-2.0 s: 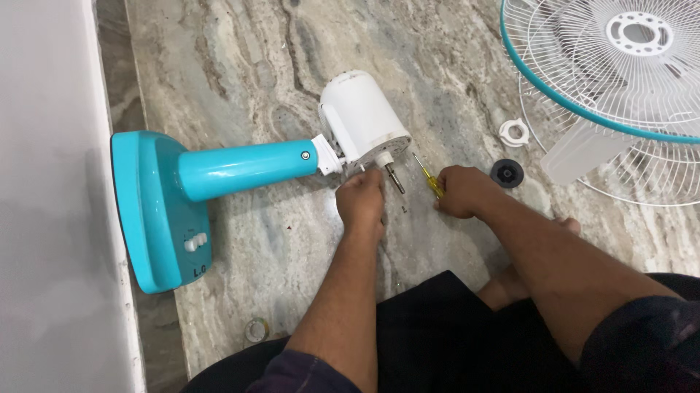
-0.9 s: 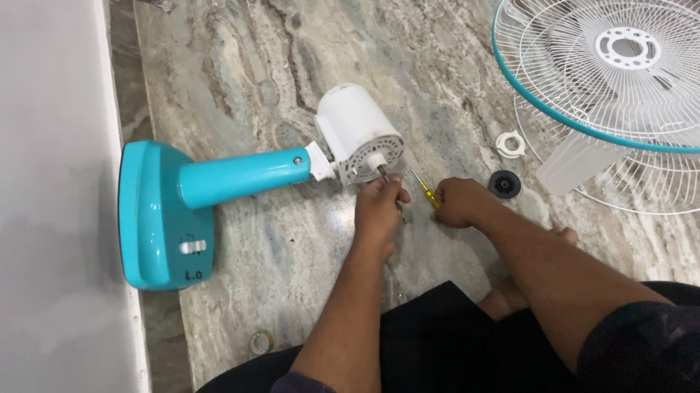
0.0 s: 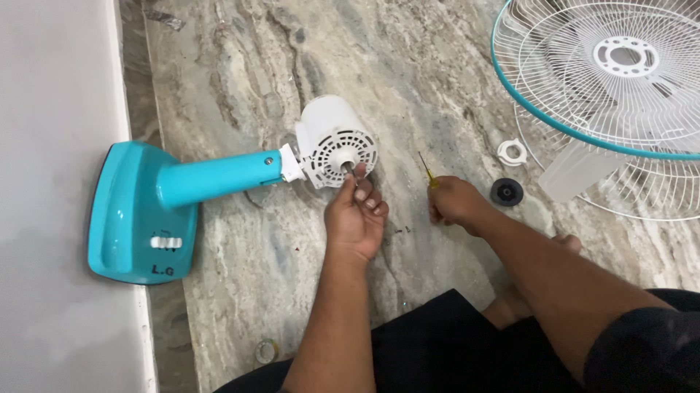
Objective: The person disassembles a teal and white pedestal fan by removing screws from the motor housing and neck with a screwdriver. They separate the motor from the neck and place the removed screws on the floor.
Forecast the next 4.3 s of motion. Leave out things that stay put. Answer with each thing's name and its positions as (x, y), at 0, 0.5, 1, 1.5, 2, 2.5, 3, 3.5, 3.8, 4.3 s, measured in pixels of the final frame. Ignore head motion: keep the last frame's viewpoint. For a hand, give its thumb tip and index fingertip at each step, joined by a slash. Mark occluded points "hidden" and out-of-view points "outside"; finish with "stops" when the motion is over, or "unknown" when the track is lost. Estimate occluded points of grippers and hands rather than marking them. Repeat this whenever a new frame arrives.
teal and white fan body with motor: (234, 175) (225, 171) (222, 167) (234, 176) (238, 176) (256, 186) (237, 164) (279, 145) (221, 159) (319, 132)
yellow-handled screwdriver: (431, 180) (427, 184) (425, 185) (423, 187) (422, 186) (411, 182) (406, 184) (394, 211) (437, 167) hidden
left hand: (348, 175)/(364, 171) (340, 185)/(350, 174) (358, 183)/(349, 156) (367, 181)/(379, 183) (274, 186)/(278, 186) (235, 195)/(243, 182) (235, 155)/(214, 156) (304, 138)/(284, 144) (321, 143)/(284, 136) (324, 165)/(293, 129)
right hand: (433, 195)/(431, 205) (425, 198)/(423, 203) (425, 199)/(422, 206) (421, 205)/(421, 206) (414, 207)/(423, 208) (395, 206)/(397, 192) (394, 203)/(404, 202) (388, 234)/(399, 223) (414, 184)/(427, 183) (458, 121)/(421, 126)

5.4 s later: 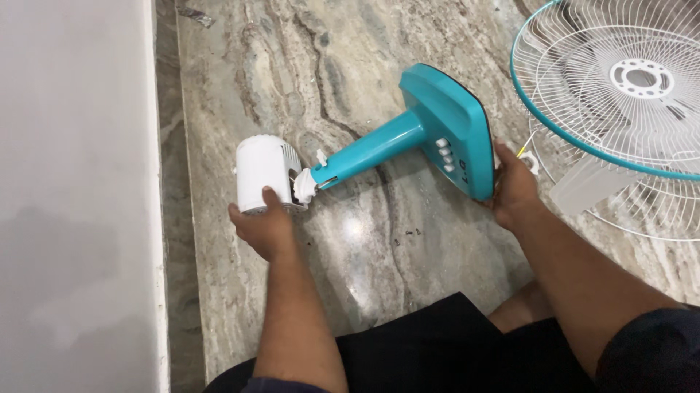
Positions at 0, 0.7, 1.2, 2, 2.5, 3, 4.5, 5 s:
teal and white fan body with motor: (366, 153) (426, 138) (426, 143) (462, 133) (467, 136) (466, 139) (456, 139) (461, 136)
yellow-handled screwdriver: (520, 153) (591, 137) (416, 210) (403, 236) (405, 245) (400, 245) (399, 240) (393, 233)
left hand: (266, 186)/(228, 202) (319, 203)/(294, 200) (306, 200)/(301, 193) (356, 220)/(345, 207) (392, 228)/(396, 226) (394, 227)/(395, 229) (397, 227)/(394, 232) (345, 214)/(328, 199)
right hand: (500, 143)/(484, 152) (565, 130)/(589, 125) (419, 222)/(426, 206) (408, 260)/(404, 243) (407, 270)/(402, 259) (409, 272)/(402, 253) (412, 241)/(404, 250) (408, 247)/(397, 248)

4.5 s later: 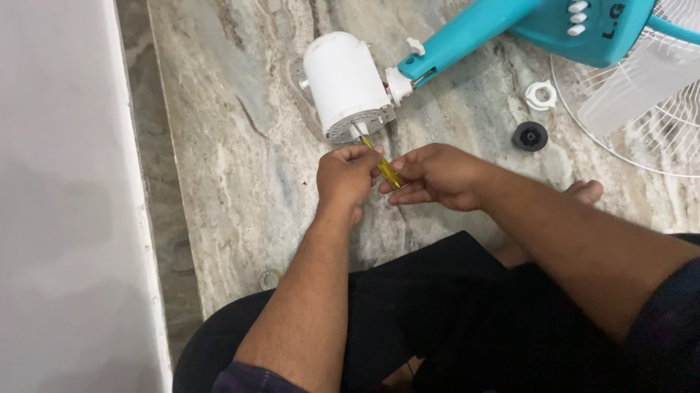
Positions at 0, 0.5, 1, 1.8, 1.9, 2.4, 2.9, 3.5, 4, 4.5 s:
teal and white fan body with motor: (454, 42) (459, 36) (457, 28) (457, 21) (457, 22) (451, 23) (456, 25) (449, 18) stops
yellow-handled screwdriver: (382, 165) (376, 157) (371, 152) (374, 152) (375, 153) (381, 155) (376, 156) (372, 154) (378, 151) (376, 150)
left hand: (381, 150)/(377, 157) (321, 133)/(300, 115) (333, 152)/(339, 105) (335, 149)/(339, 108) (335, 151)/(339, 111) (332, 150)/(330, 110) (329, 143)/(324, 117) (330, 154)/(329, 121) (334, 150)/(329, 120) (339, 145)/(325, 120)
right hand: (397, 165)/(388, 176) (392, 172)/(380, 174) (387, 173)/(379, 171) (380, 183)/(389, 169) (381, 183)/(392, 167) (388, 176)/(397, 162) (392, 172)/(379, 173) (379, 182)/(382, 171) (388, 180)/(398, 164) (381, 175)/(386, 172)

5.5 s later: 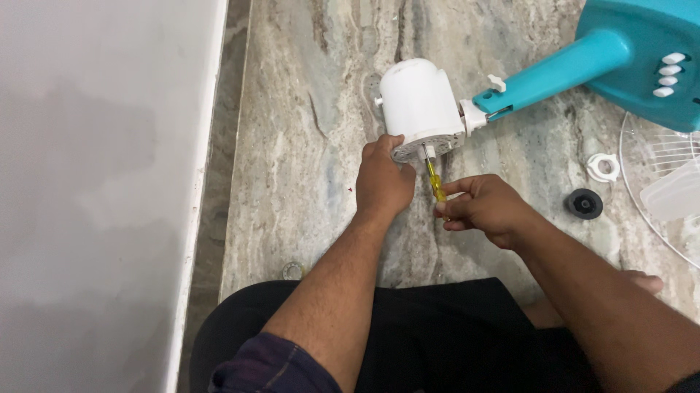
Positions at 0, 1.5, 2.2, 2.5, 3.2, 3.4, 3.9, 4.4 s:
left hand: (407, 168)/(400, 140) (403, 158)/(384, 117) (403, 174)/(401, 136) (403, 174)/(399, 136) (409, 168)/(397, 136) (429, 168)/(413, 194) (436, 170)/(429, 191) (401, 154)/(373, 121)
right hand: (441, 206)/(439, 196) (444, 198)/(428, 200) (439, 204)/(428, 203) (435, 206)/(432, 202) (425, 211)/(436, 202) (424, 210)/(436, 202) (438, 194)/(434, 205) (444, 197)/(434, 206)

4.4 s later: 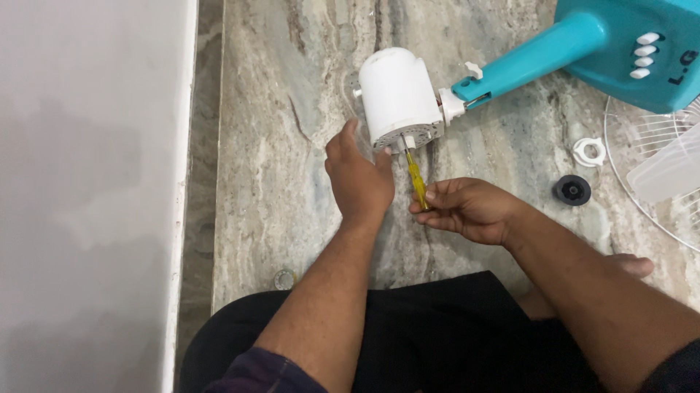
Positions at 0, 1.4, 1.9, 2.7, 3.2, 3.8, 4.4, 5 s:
teal and white fan body with motor: (514, 64) (514, 64) (515, 65) (509, 58) (500, 46) (496, 43) (492, 42) (497, 39)
yellow-handled screwdriver: (416, 177) (412, 171) (413, 173) (420, 177) (423, 172) (427, 171) (429, 170) (423, 164)
left hand: (383, 152)/(352, 120) (419, 177)/(416, 178) (396, 175)/(375, 124) (388, 178)/(380, 138) (391, 179)/(382, 136) (390, 179)/(381, 135) (402, 166)/(377, 131) (430, 171)/(428, 184)
right hand: (429, 192)/(419, 201) (427, 196)/(414, 203) (429, 195)/(414, 197) (422, 210)/(433, 208) (420, 200)/(437, 200) (437, 180)/(425, 192) (430, 191)/(445, 187) (426, 186)/(429, 190)

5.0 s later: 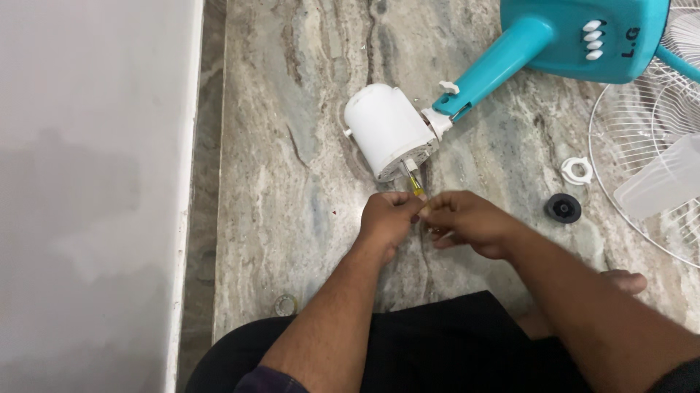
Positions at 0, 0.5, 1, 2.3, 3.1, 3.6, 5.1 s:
teal and white fan body with motor: (481, 74) (482, 75) (480, 76) (480, 76) (432, 67) (427, 76) (425, 77)
yellow-handled screwdriver: (418, 191) (423, 196) (422, 194) (420, 191) (433, 193) (432, 201) (424, 197)
left hand: (426, 198)/(424, 210) (386, 196)/(371, 165) (389, 199)/(371, 169) (396, 198)/(371, 164) (392, 198)/(373, 180) (395, 212)/(362, 184) (381, 204)/(385, 163)
right hand: (422, 212)/(425, 216) (438, 206)/(428, 214) (429, 217)/(435, 213) (434, 214)/(428, 211) (445, 215)/(446, 200) (444, 190)/(433, 217) (430, 202)/(435, 201)

